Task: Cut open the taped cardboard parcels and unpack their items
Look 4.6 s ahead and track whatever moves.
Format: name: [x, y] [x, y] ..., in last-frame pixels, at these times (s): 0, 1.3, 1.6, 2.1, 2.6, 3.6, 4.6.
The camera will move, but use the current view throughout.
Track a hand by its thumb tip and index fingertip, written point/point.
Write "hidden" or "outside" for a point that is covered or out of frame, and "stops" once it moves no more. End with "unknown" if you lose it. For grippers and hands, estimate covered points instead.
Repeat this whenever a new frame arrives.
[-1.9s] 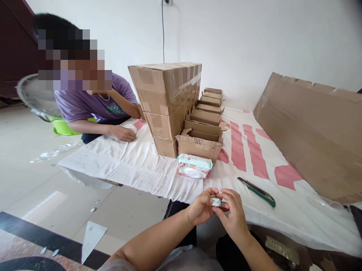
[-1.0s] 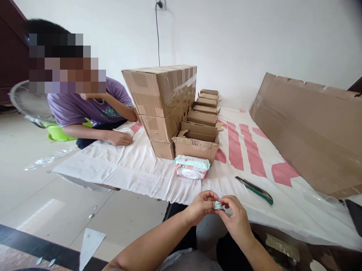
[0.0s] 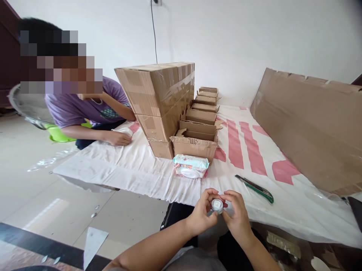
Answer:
left hand: [223, 218]/[218, 196] [219, 212]/[214, 195] [219, 211]/[213, 196] [219, 214]/[213, 202] [216, 214]/[213, 204] [211, 206]/[214, 201] [211, 207]/[213, 201]
right hand: [222, 205]/[221, 198] [225, 207]/[219, 200] [225, 209]/[219, 200] [220, 210]/[216, 201] [218, 208]/[217, 205] [215, 206]/[216, 202] [216, 208]/[215, 202]

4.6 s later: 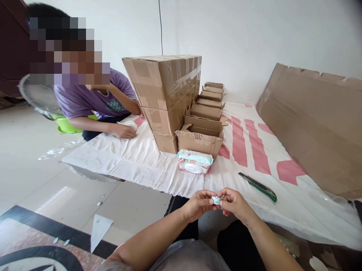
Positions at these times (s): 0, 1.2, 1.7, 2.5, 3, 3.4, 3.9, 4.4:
small white and teal tape roll: [216, 200] [214, 196] [215, 198] [214, 198] [215, 200] [216, 199] [208, 187] [209, 186]
green and black utility knife: [259, 187] [259, 187] [259, 187] [259, 187] [259, 187] [259, 187] [254, 183] [238, 191]
left hand: [215, 202]/[217, 196] [211, 197]/[213, 192] [219, 201]/[218, 195] [218, 202]/[217, 194] [216, 201]/[218, 196] [217, 202]/[217, 195] [209, 192]/[208, 182] [212, 190]/[210, 182]
right hand: [220, 203]/[218, 198] [214, 199]/[216, 196] [222, 200]/[214, 197] [221, 199]/[214, 198] [221, 201]/[215, 199] [221, 201]/[215, 200] [252, 182]/[251, 176] [238, 190]/[232, 179]

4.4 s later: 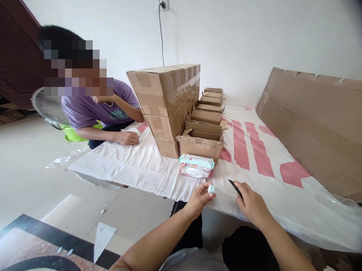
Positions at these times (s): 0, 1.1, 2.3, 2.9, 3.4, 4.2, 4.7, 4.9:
green and black utility knife: [240, 194] [234, 203] [237, 201] [236, 201] [235, 201] [224, 192] stops
left hand: [214, 194]/[212, 186] [217, 195]/[213, 188] [215, 197]/[214, 186] [215, 197]/[213, 185] [214, 196]/[213, 185] [216, 198]/[217, 188] [216, 200]/[217, 189] [216, 201]/[217, 190]
right hand: [241, 193]/[234, 183] [221, 197]/[221, 199] [221, 195]/[217, 186] [222, 195]/[216, 186] [223, 196]/[216, 186] [218, 190]/[219, 194] stops

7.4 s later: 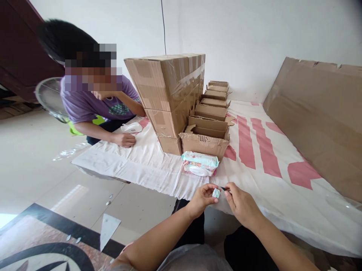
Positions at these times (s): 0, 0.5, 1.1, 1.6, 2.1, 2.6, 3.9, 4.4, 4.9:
green and black utility knife: [234, 193] [235, 203] [235, 202] [241, 209] [244, 211] stops
right hand: [226, 192]/[224, 191] [225, 197]/[219, 195] [224, 194]/[220, 195] [223, 201]/[221, 200] stops

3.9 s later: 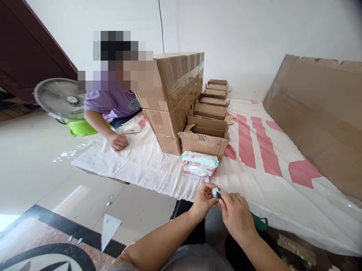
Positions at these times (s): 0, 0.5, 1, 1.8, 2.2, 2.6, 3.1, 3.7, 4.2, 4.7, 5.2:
green and black utility knife: [242, 211] [242, 212] [242, 212] [241, 212] [242, 214] [241, 213] [241, 210] [241, 210] [242, 212] [236, 206] [242, 215]
right hand: [223, 199]/[222, 203] [223, 200]/[222, 204] [222, 201]/[221, 203] [222, 200]/[221, 202] [223, 200]/[222, 202] [222, 200]/[221, 202] [224, 196]/[224, 199] [224, 196]/[224, 199] [223, 197]/[222, 199] [225, 197]/[223, 191] [222, 203]/[219, 189]

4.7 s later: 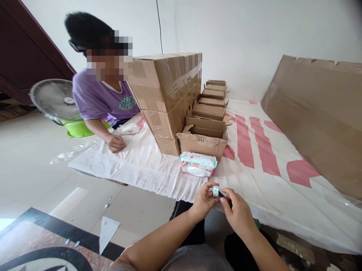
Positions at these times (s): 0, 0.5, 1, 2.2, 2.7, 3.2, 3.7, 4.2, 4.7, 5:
green and black utility knife: [235, 206] [241, 215] [241, 215] [239, 215] [239, 216] [236, 215] [235, 215] [235, 213] [238, 205] [237, 197]
right hand: [224, 197]/[222, 191] [221, 204]/[218, 189] [221, 202]/[219, 191] [220, 202]/[220, 203] [221, 200]/[221, 203] [220, 200]/[220, 203] [220, 198]/[219, 201] [221, 197]/[220, 201] [223, 194]/[225, 192] [223, 193]/[218, 190]

